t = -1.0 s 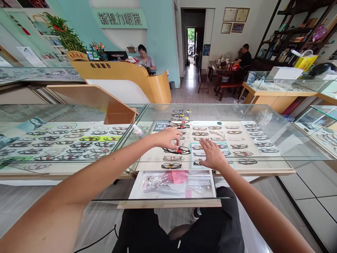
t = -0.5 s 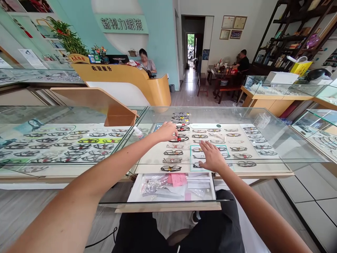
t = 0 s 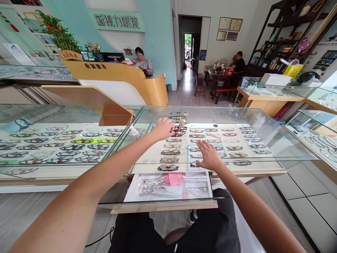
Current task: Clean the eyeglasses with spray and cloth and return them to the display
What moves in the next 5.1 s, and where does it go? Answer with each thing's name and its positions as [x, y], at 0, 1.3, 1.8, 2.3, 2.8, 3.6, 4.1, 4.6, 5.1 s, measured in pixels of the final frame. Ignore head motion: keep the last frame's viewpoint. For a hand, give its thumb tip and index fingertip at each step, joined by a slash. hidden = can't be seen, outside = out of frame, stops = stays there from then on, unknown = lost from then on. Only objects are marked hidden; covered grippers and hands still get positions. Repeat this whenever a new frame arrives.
black-framed eyeglasses: [178, 133] [176, 132] [178, 118] [176, 116] [177, 117] [178, 118] [170, 113] [176, 113] [180, 114]
small white spray bottle: [134, 131] hidden [167, 113] [164, 114] [165, 115] [166, 116] [159, 112] [165, 115] [162, 111]
left hand: [173, 132]/[172, 133] [175, 134]/[170, 133] [177, 116]/[176, 119] [174, 114]/[173, 117] [176, 116]/[175, 118] [178, 118]/[176, 119] [170, 111]/[171, 114] [177, 115]/[176, 117] [171, 111]/[171, 116]
right hand: [197, 163]/[196, 143] [197, 163]/[195, 143] [190, 129]/[188, 132] [176, 116]/[179, 120] [180, 115]/[181, 119] [178, 119]/[181, 116] [187, 117]/[189, 111] [174, 122]/[176, 112] [177, 118]/[176, 116]

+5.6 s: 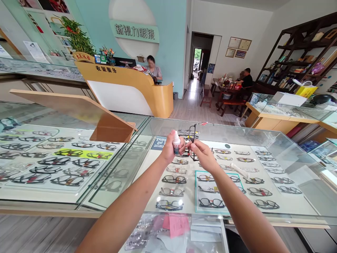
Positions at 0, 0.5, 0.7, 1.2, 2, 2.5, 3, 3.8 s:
black-framed eyeglasses: [192, 142] [190, 145] [190, 145] [199, 140] [219, 129] [247, 125] [250, 124] [205, 137]
small white spray bottle: [176, 142] [180, 142] [180, 142] [169, 137] [158, 131] [159, 133] stops
beige cleaning cloth: [240, 170] [240, 170] [240, 170] [240, 170] [240, 170] [240, 170] [218, 156] [186, 136]
left hand: [173, 128]/[179, 148] [183, 133]/[180, 151] [182, 133]/[180, 151] [193, 144]/[184, 159] [164, 134]/[161, 133] [182, 136]/[179, 128] [237, 169]/[238, 171] [185, 132]/[188, 133]
right hand: [191, 144]/[188, 150] [189, 148]/[184, 155] [190, 147]/[185, 155] [200, 139]/[193, 143] [221, 128]/[214, 129] [253, 123]/[243, 122] [256, 123]/[243, 121] [206, 136]/[200, 141]

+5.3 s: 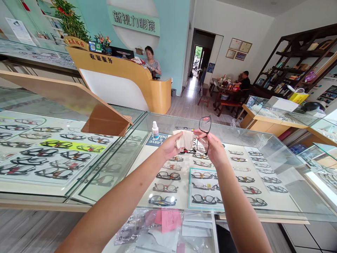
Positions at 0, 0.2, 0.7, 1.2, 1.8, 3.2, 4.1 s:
black-framed eyeglasses: [204, 134] [198, 139] [196, 139] [202, 136] [204, 135] [206, 135] [212, 133]
beige cleaning cloth: [184, 140] [183, 139] [183, 140] [187, 140] [188, 139] [190, 138] [195, 136]
left hand: [184, 132]/[189, 133] [183, 131]/[189, 132] [185, 131]/[190, 137] [188, 140]/[189, 139] [187, 140]/[185, 137] [186, 143]/[187, 138] [192, 146]/[189, 135]
right hand: [206, 135]/[199, 140] [201, 138]/[194, 144] [198, 140]/[189, 145] [205, 135]/[198, 141] [206, 134]/[199, 140] [209, 134]/[201, 139] [215, 130]/[208, 133]

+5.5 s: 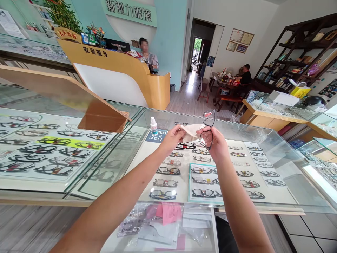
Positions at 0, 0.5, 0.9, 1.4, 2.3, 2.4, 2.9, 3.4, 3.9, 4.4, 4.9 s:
left hand: [189, 131]/[186, 131] [188, 137]/[184, 124] [187, 139]/[185, 125] [190, 136]/[185, 128] [185, 133]/[185, 126] [185, 134]/[185, 126] [186, 133]/[186, 127] [188, 137]/[186, 128] [190, 140]/[186, 128] [190, 136]/[185, 122] [190, 134]/[184, 120]
right hand: [211, 127]/[203, 131] [213, 126]/[205, 130] [213, 126]/[205, 130] [215, 125]/[208, 129] [216, 124]/[211, 128] [216, 124]/[210, 128] [216, 124]/[210, 128] [216, 124]/[210, 127] [217, 124]/[210, 128] [218, 125]/[210, 129] [216, 126]/[209, 131]

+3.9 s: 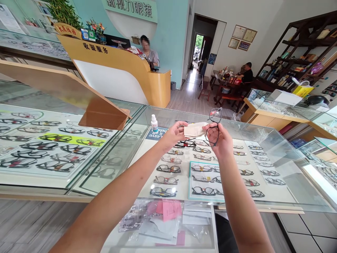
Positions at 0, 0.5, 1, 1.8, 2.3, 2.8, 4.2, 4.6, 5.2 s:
black-framed eyeglasses: [214, 125] [214, 126] [213, 126] [207, 129] [206, 129] [200, 132] [190, 137] [187, 140] [190, 137]
beige cleaning cloth: [195, 129] [193, 128] [191, 128] [189, 133] [189, 133] [186, 130] [185, 130] [182, 128] [185, 129]
left hand: [191, 138]/[187, 126] [191, 135]/[186, 120] [191, 132]/[185, 118] [187, 127]/[192, 128] [186, 128]/[191, 127] [183, 124]/[189, 123] [191, 128]/[189, 131] [185, 122]/[189, 133] [189, 125]/[192, 131]
right hand: [218, 123]/[211, 126] [219, 123]/[211, 127] [218, 124]/[210, 130] [210, 129]/[202, 133] [209, 129]/[201, 134] [201, 131]/[195, 139] [187, 138]/[185, 145] [185, 139]/[180, 147] [190, 135]/[184, 143]

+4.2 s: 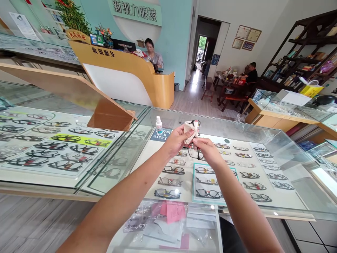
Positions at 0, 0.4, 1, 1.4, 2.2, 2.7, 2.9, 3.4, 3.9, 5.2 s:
left hand: [196, 130]/[194, 132] [190, 124]/[193, 134] [194, 127]/[197, 132] [196, 132]/[198, 131] [191, 125]/[193, 131] [197, 135]/[191, 130] [194, 128]/[189, 131] [197, 132]/[193, 127] stops

